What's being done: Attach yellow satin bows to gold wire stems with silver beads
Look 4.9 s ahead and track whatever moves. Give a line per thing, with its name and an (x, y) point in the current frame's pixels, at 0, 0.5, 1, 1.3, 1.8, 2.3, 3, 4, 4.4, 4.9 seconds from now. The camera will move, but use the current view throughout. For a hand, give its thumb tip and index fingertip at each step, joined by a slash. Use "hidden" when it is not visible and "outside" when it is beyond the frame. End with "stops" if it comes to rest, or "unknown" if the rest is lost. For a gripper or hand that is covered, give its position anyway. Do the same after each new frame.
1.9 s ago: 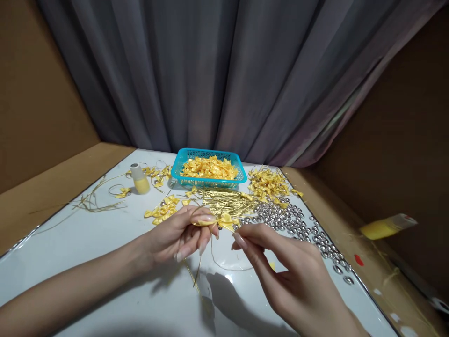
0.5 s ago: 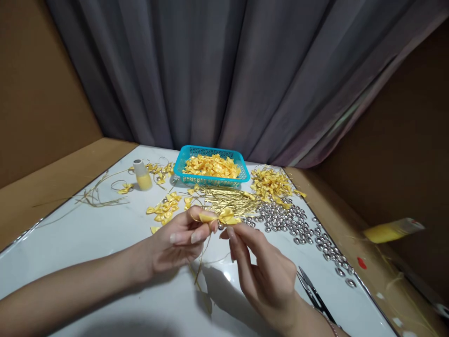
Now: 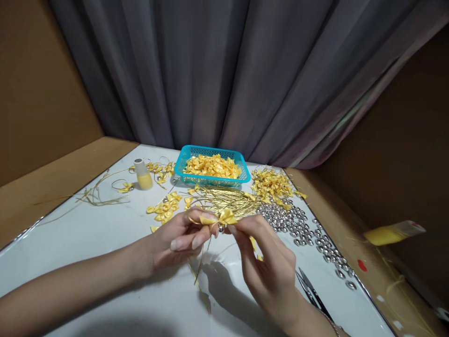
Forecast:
yellow satin bow with silver bead and gold wire loop: (220, 219) (213, 217) (216, 218) (216, 219) (219, 214) (217, 217) (219, 221) (215, 232) (215, 233) (214, 228)
left hand: (213, 222)/(211, 234) (219, 207)/(218, 232) (218, 212)/(222, 233) (220, 216)/(221, 237) (220, 211)/(220, 232) (217, 211)/(218, 235) (213, 223)/(217, 236) (210, 229)/(210, 248) (213, 233)/(209, 250) (210, 227)/(213, 244)
right hand: (241, 234)/(231, 237) (245, 238)/(224, 236) (243, 241)/(225, 238) (245, 245)/(226, 240) (247, 235)/(232, 226) (233, 236)/(227, 237) (235, 242)/(230, 247) (245, 249)/(231, 254) (251, 252)/(233, 256) (231, 240)/(226, 250)

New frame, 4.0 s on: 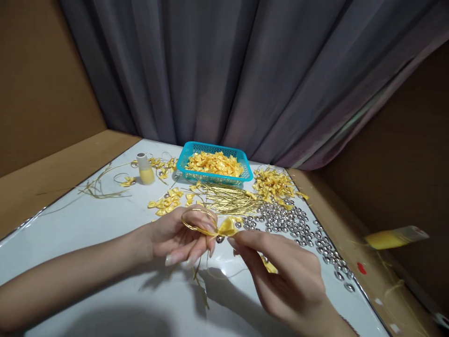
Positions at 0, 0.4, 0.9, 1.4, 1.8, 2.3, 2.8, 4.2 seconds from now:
yellow satin bow with silver bead and gold wire loop: (218, 229) (218, 231) (217, 225) (218, 224) (216, 222) (215, 222) (223, 211) (218, 239)
left hand: (213, 227)/(213, 245) (216, 231)/(212, 247) (213, 225)/(216, 241) (215, 224)/(218, 241) (212, 220)/(213, 235) (212, 224)/(194, 239) (225, 217)/(218, 234) (216, 245)/(200, 258)
right hand: (247, 247)/(234, 253) (254, 251)/(236, 255) (234, 238)/(229, 248) (231, 234)/(227, 243) (231, 235)/(227, 243) (227, 237)/(226, 245) (249, 214)/(245, 203) (243, 253)/(219, 253)

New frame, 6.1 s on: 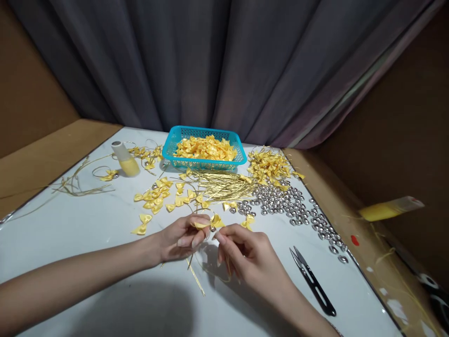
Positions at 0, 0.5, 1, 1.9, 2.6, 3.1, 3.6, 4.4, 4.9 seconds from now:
yellow satin bow with silver bead and gold wire loop: (210, 223) (206, 224) (205, 225) (206, 225) (206, 226) (206, 226) (203, 229) (204, 236) (202, 241)
left hand: (209, 226)/(195, 234) (204, 231)/(180, 240) (203, 231)/(182, 242) (202, 230)/(188, 237) (207, 229)/(183, 246) (202, 231)/(182, 244) (198, 231)/(186, 240) (200, 237)/(197, 247) (200, 240)/(194, 247)
right hand: (218, 236)/(214, 249) (217, 239)/(212, 253) (216, 242)/(210, 253) (218, 242)/(210, 252) (218, 242)/(211, 256) (218, 244)/(210, 255) (217, 242)/(209, 253) (219, 249)/(214, 262) (218, 255)/(216, 273)

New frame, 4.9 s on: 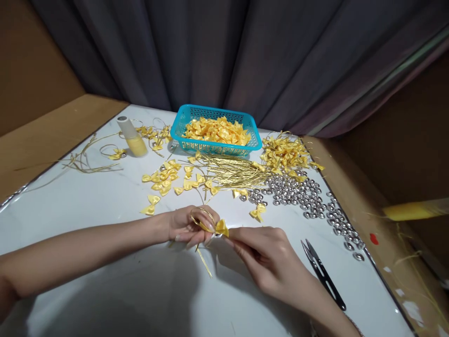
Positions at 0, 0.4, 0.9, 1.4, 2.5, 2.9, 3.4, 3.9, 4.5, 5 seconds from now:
yellow satin bow with silver bead and gold wire loop: (214, 227) (214, 224) (217, 225) (220, 219) (213, 209) (211, 211) (210, 213) (210, 214) (210, 221) (209, 222)
left hand: (211, 226)/(205, 232) (209, 224)/(207, 230) (214, 216)/(210, 234) (218, 211)/(213, 228) (210, 208)/(197, 213) (205, 211)/(193, 222) (206, 214)/(187, 227) (203, 213)/(186, 228) (204, 219)/(188, 231) (206, 222)/(185, 236)
right hand: (232, 243)/(228, 261) (232, 231)/(231, 221) (223, 234)/(218, 223) (231, 222)/(228, 221) (214, 229)/(214, 236) (220, 228)/(215, 250) (224, 227)/(219, 249) (225, 229)/(223, 248) (224, 234)/(230, 265) (219, 234)/(223, 263)

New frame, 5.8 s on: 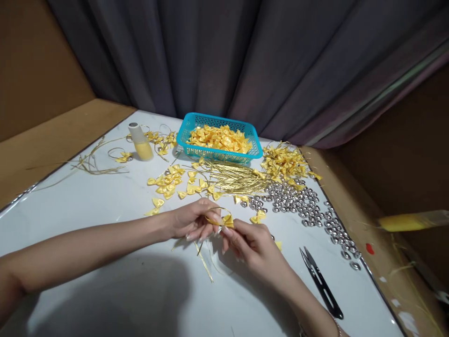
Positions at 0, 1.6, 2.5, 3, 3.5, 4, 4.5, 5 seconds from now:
yellow satin bow with silver bead and gold wire loop: (221, 222) (223, 239) (227, 257) (223, 251) (227, 258) (232, 261) (229, 265) (226, 268)
needle with yellow thread: hidden (228, 234) (275, 206) (357, 200) outside hidden hidden hidden
left hand: (220, 218)/(216, 230) (226, 246)/(215, 247) (216, 258)/(210, 264) (215, 256)/(209, 261) (228, 260)/(212, 265) (226, 275)/(209, 281) (225, 277)/(206, 279) (217, 282)/(207, 281)
right hand: (224, 229)/(227, 252) (232, 234)/(239, 248) (293, 200)/(296, 234) unknown

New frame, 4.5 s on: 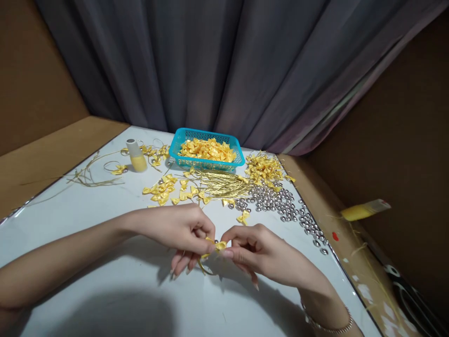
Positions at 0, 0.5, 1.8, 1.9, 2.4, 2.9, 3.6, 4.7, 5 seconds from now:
yellow satin bow with silver bead and gold wire loop: (215, 246) (214, 250) (227, 248) (227, 249) (225, 254) (230, 253) (231, 247) (228, 242) (226, 244)
needle with yellow thread: hidden hidden hidden hidden hidden hidden hidden (273, 204) (370, 165)
left hand: (213, 255)/(198, 257) (207, 261)/(199, 259) (227, 248)/(213, 265) (226, 257)/(213, 265) (221, 276)/(215, 271) (225, 251)/(213, 265) (226, 246)/(219, 255) (221, 239)/(212, 254) (217, 240)/(207, 253)
right hand: (219, 254)/(223, 260) (225, 258)/(230, 277) (237, 255)/(250, 267) (238, 255)/(250, 268) (239, 265)/(239, 269) (246, 260)/(242, 265) (245, 259)/(247, 264) (281, 202)/(275, 198) (398, 117)/(380, 130)

